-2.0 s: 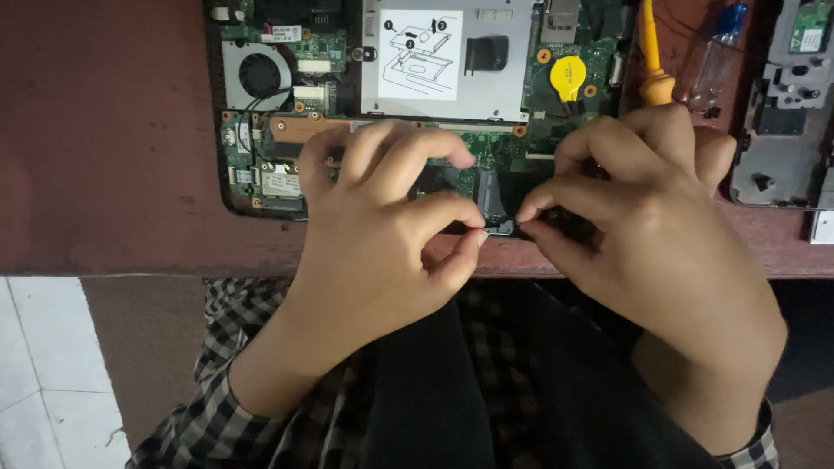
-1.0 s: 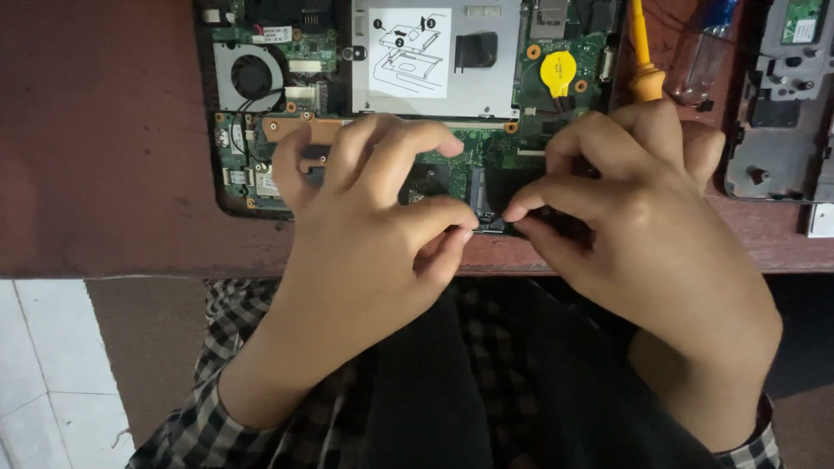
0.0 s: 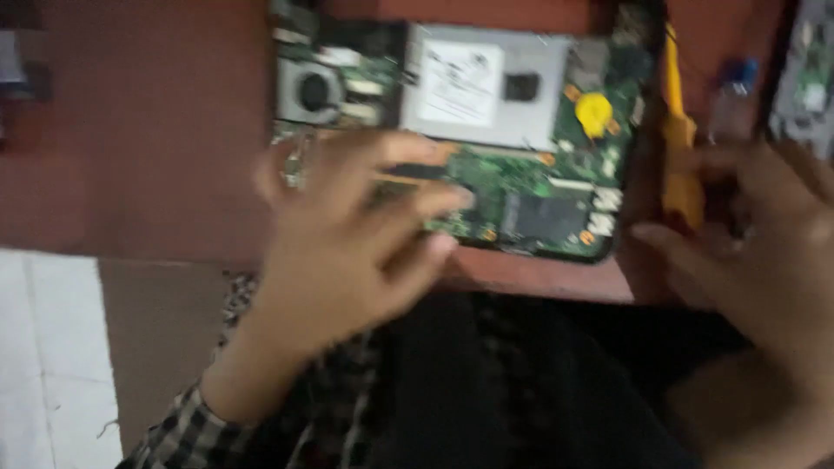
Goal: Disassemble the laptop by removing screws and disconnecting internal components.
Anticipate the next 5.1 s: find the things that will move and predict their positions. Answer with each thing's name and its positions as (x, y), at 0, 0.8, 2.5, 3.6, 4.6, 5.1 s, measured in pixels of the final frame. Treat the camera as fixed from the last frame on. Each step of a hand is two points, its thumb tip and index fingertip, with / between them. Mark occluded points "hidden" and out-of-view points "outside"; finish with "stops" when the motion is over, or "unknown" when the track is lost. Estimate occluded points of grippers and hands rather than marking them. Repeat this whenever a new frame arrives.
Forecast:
yellow screwdriver with red cap: (679, 137) hidden (739, 394) (669, 352) (663, 350) (607, 334)
left hand: (427, 216)/(434, 192) (93, 70)/(90, 45) (431, 219)/(438, 226) (461, 226)/(461, 231) (467, 220)/(466, 222) (485, 232)/(491, 191)

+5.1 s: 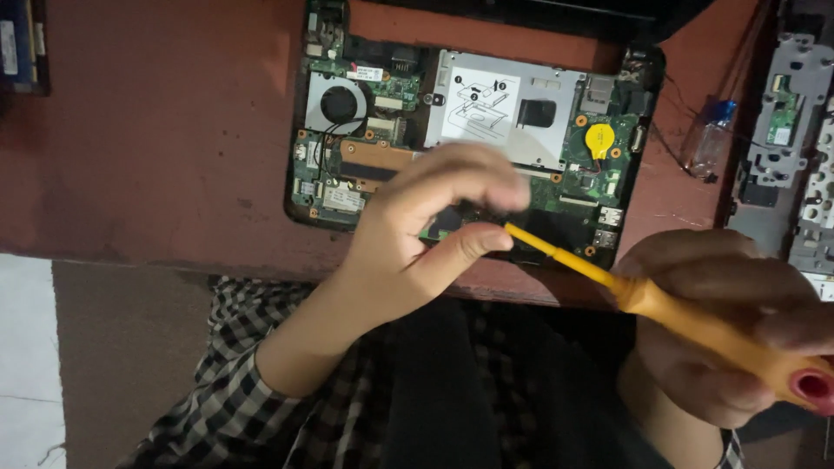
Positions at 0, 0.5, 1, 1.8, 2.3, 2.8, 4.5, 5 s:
yellow screwdriver with red cap: (658, 306) (753, 236) (668, 284) (654, 299) (630, 300) (602, 300) (647, 259) (634, 288)
left hand: (512, 233)/(518, 196) (527, 254)/(510, 211) (531, 256)/(503, 207) (532, 262)/(506, 208) (524, 264)/(504, 210) (522, 263)/(507, 211) (527, 261)/(513, 204) (483, 275)/(490, 201)
right hand: (770, 399)/(753, 321) (826, 311)/(736, 240) (758, 328)/(670, 290) (701, 361)/(657, 315) unknown

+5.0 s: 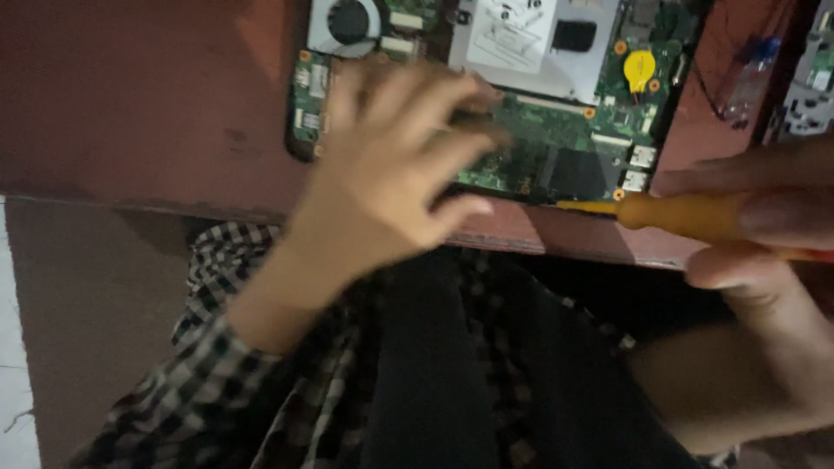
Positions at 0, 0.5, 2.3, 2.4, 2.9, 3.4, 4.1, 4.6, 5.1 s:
yellow screwdriver with red cap: (671, 215) (675, 207) (690, 226) (690, 224) (672, 240) (670, 220) (715, 209) (744, 202) (773, 196)
left hand: (497, 221)/(504, 134) (504, 199)/(462, 99) (505, 199)/(463, 103) (506, 197)/(465, 100) (507, 196)/(473, 95) (508, 192)/(469, 98) (208, 5)/outside outside outside
right hand: (706, 239)/(686, 211) (720, 250)/(728, 219) (709, 277)/(659, 230) (674, 276)/(628, 210) (726, 305)/(703, 234) (701, 253)/(733, 232) (790, 216)/(738, 194) unknown

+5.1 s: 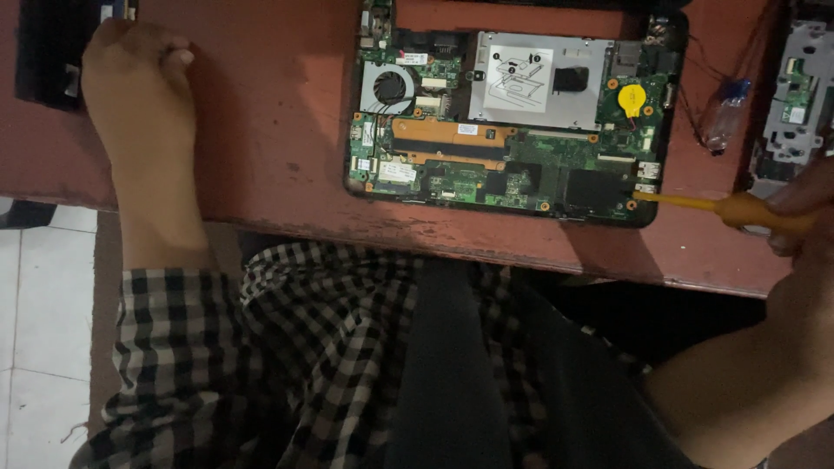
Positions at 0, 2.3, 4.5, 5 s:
yellow screwdriver with red cap: (749, 211) (691, 337) (694, 285) (749, 257)
left hand: (178, 58)/(179, 44) (479, 229)/(439, 201) (488, 227)/(449, 206) (413, 242)/(386, 55)
right hand: (833, 214)/(781, 212) (751, 370)/(744, 373) (812, 385)/(754, 290) (785, 277)/(822, 314)

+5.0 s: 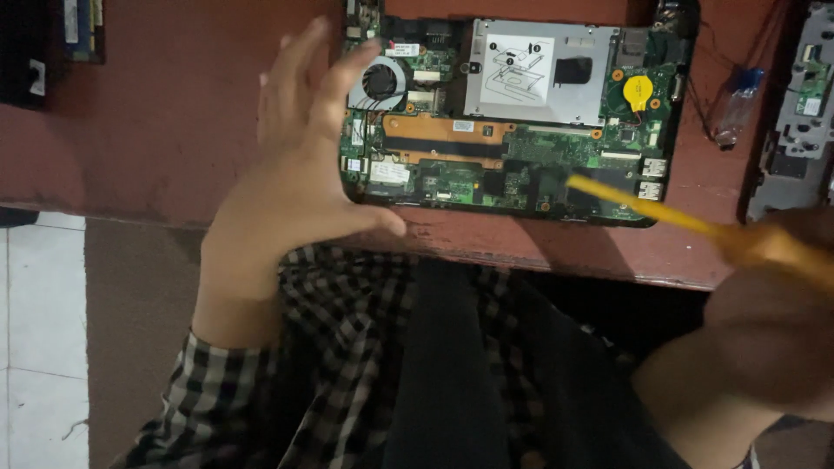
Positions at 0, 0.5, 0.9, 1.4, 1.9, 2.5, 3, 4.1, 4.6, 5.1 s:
yellow screwdriver with red cap: (749, 245) (758, 218) (634, 212) (607, 204) (587, 202) (593, 196) (595, 196) (643, 167) (635, 166) (636, 174)
opened laptop with exposed motherboard: (513, 111) (562, 105) (579, 107) (583, 112) stops
left hand: (409, 235)/(378, 41) (490, 234)/(434, 43) (483, 186)/(464, 51) (487, 181)/(463, 50) (467, 184)/(477, 53) (472, 185)/(479, 57) (476, 185)/(480, 60) (478, 180)/(485, 154) (479, 167)/(474, 177) (486, 171)/(473, 178)
right hand: (785, 264)/(822, 301) outside/(791, 207) (644, 250)/(668, 193) (583, 241)/(645, 183) (576, 237)/(671, 156) (592, 239)/(682, 157) (594, 243)/(688, 149) (742, 179)/(741, 140) (729, 181)/(728, 146) (733, 194)/(729, 152)

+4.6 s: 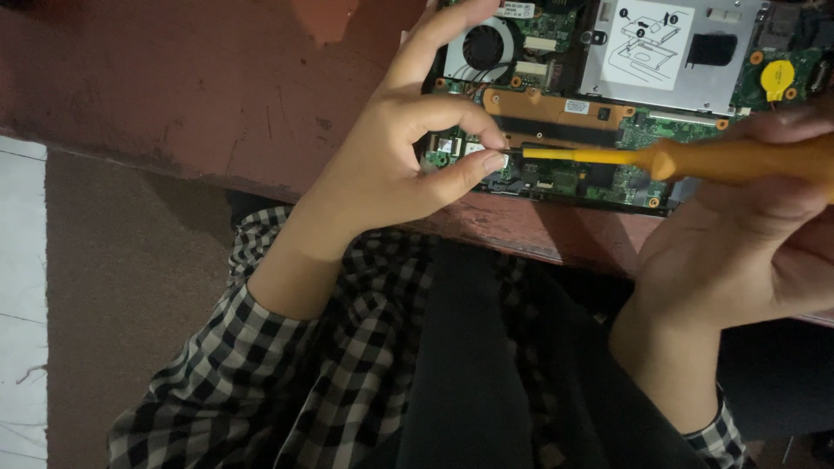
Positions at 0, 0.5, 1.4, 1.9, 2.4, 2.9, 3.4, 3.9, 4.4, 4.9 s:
yellow screwdriver with red cap: (684, 160) (685, 169) (676, 175) (675, 170) (666, 166) (672, 163) (736, 150) (779, 136) (794, 132) (720, 156)
tiny screw: (499, 151) (500, 155) (498, 154) (495, 145) (483, 138) hidden hidden hidden hidden hidden
left hand: (504, 151)/(496, 161) (508, 155)/(494, 162) (508, 153)/(491, 160) (502, 145)/(487, 149) (495, 141)/(481, 135) (503, 147)/(504, 117) (494, 169)/(470, 191) (470, 151)/(448, 210) (492, 181)/(464, 186) (478, 175)/(446, 142)
right hand: (802, 185)/(795, 144) (805, 200)/(798, 151) (777, 218)/(778, 163) (792, 204)/(773, 169) (761, 188)/(766, 159) (771, 186)/(759, 157) outside/(797, 135) outside/(821, 133) outside outside/(803, 131)

